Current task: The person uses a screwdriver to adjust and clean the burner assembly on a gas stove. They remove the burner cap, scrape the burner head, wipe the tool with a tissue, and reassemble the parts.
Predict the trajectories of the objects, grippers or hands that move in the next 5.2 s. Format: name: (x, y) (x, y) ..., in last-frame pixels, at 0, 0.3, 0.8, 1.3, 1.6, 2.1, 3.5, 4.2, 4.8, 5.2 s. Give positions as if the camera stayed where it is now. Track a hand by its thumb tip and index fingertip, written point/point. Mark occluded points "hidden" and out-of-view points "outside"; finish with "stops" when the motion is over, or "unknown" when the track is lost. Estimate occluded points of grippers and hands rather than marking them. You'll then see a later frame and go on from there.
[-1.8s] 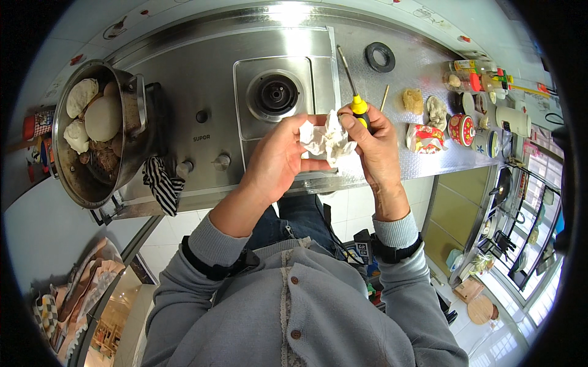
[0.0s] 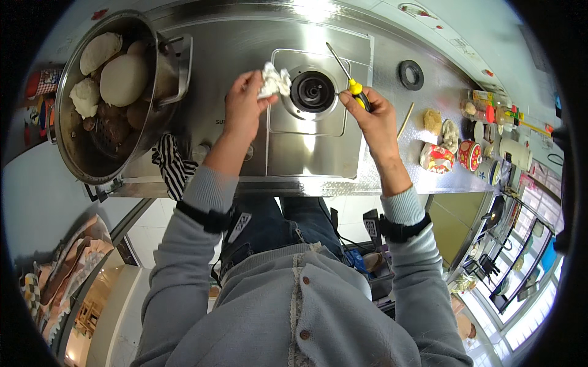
yellow and black screwdriver: (354, 85) (317, 61) (310, 58) (306, 54) (306, 56) (313, 52) (309, 54) (314, 49) (332, 70) (327, 70)
crumpled white tissue: (274, 82) (252, 53) stops
left hand: (262, 77)/(268, 76) (249, 68)/(241, 60) (247, 80)/(245, 67) (237, 79)/(238, 68) (237, 80)/(237, 68) (242, 82)/(242, 71) (302, 71)/(304, 69) stops
right hand: (345, 99)/(346, 97) (313, 72)/(323, 69) (311, 71)/(320, 66) (310, 72)/(320, 67) (310, 72)/(319, 67) (311, 73)/(318, 69) (308, 74)/(317, 74) (314, 56)/(320, 62) (340, 70)/(344, 65) (332, 68)/(337, 63)

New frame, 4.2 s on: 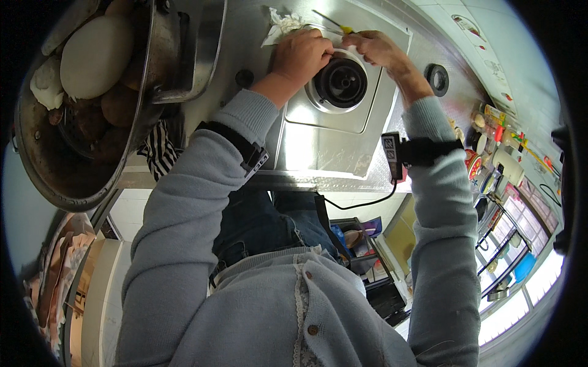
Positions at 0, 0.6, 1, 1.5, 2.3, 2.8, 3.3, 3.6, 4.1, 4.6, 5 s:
yellow and black screwdriver: (346, 29) (372, 63) (365, 61) (359, 57) (356, 56) (353, 53) (355, 46) (353, 46) (357, 46) (357, 50) (358, 51)
left hand: (328, 55)/(328, 51) (331, 56)/(328, 54) (329, 55)/(328, 52) (329, 56)/(329, 51) (318, 55)/(321, 45) (272, 127)/(276, 110) (207, 172)/(207, 158) (213, 175)/(214, 163) stops
right hand: (346, 38)/(349, 45) (383, 67)/(386, 62) (372, 62)/(377, 56) (364, 58)/(377, 59) (365, 57)/(372, 45) (362, 54)/(360, 38) (357, 48)/(370, 42) (355, 46)/(367, 35) (368, 46)/(377, 34) (364, 53)/(374, 44) (366, 54)/(380, 49)

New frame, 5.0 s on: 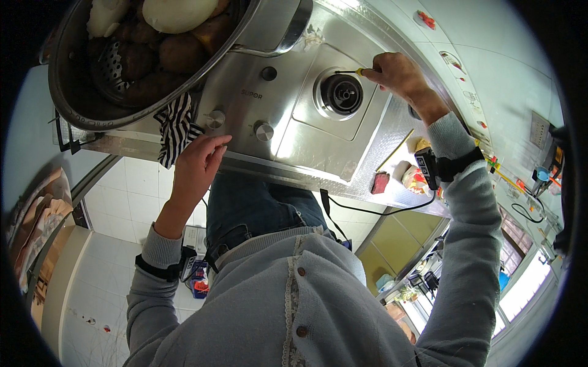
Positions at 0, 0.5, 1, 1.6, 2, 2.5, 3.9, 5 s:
right hand: (367, 75)/(377, 73) (369, 75)/(375, 65) (363, 76)/(373, 65) (365, 75)/(372, 63) (365, 74)/(373, 63) (361, 81)/(366, 68) (361, 74)/(369, 79) (365, 78)/(369, 70)

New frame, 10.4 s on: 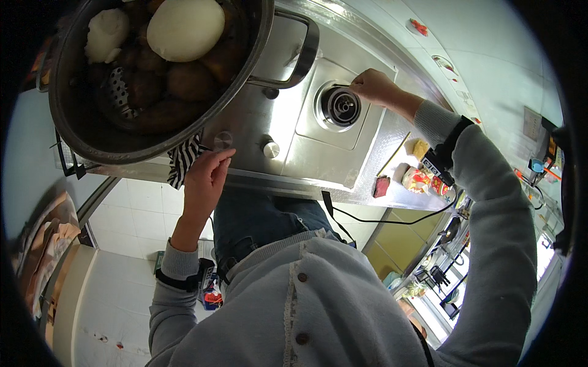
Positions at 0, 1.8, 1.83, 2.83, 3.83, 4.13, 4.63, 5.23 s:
yellow and black screwdriver: (349, 86) (347, 86) (347, 86) (348, 85) (381, 148) (408, 123) (407, 102) (411, 128)
left hand: (228, 160)/(232, 151) (235, 156)/(239, 146) (235, 156)/(239, 146) (241, 155)/(244, 145) (292, 199)/(294, 190) (286, 211)/(289, 201) (285, 220)/(286, 210) (264, 99)/(262, 82)
right hand: (353, 89)/(357, 91) (356, 93)/(356, 92) (356, 94)/(357, 92) (356, 87)/(359, 93) (374, 149)/(375, 147) (403, 122)/(405, 121) (398, 105)/(408, 100) (403, 126)/(403, 123)

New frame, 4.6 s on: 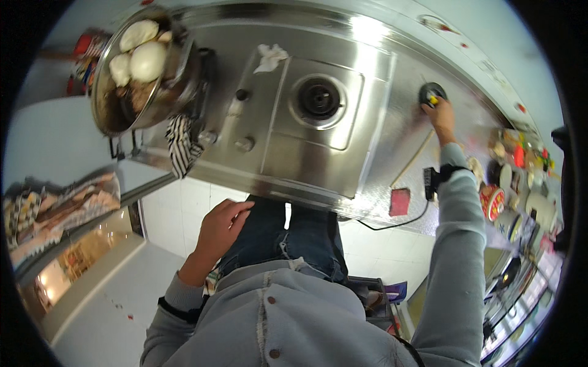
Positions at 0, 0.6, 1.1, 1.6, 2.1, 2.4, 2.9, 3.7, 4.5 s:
yellow and black screwdriver: (433, 99) (432, 125) (416, 165) (341, 134) (362, 149) (364, 158) (367, 155) (361, 153) (341, 100)
small round black burner cap: (242, 95) (242, 95) (253, 95) (308, 134) (313, 101) (320, 96) stops
left hand: (247, 213)/(251, 204) (247, 104)/(241, 89) (261, 103)/(258, 95) (310, 146)/(318, 129) (317, 110)/(319, 83) (321, 104)/(325, 79) (322, 107)/(323, 81) (319, 104)/(323, 90) (276, 155)/(280, 133)
right hand: (423, 104)/(435, 97) (419, 122)/(424, 121) (403, 162)/(405, 158) (320, 134)/(321, 134) (346, 147)/(342, 147) (350, 155)/(345, 154) (352, 152)/(348, 153) (347, 151)/(345, 152) (322, 107)/(337, 98)

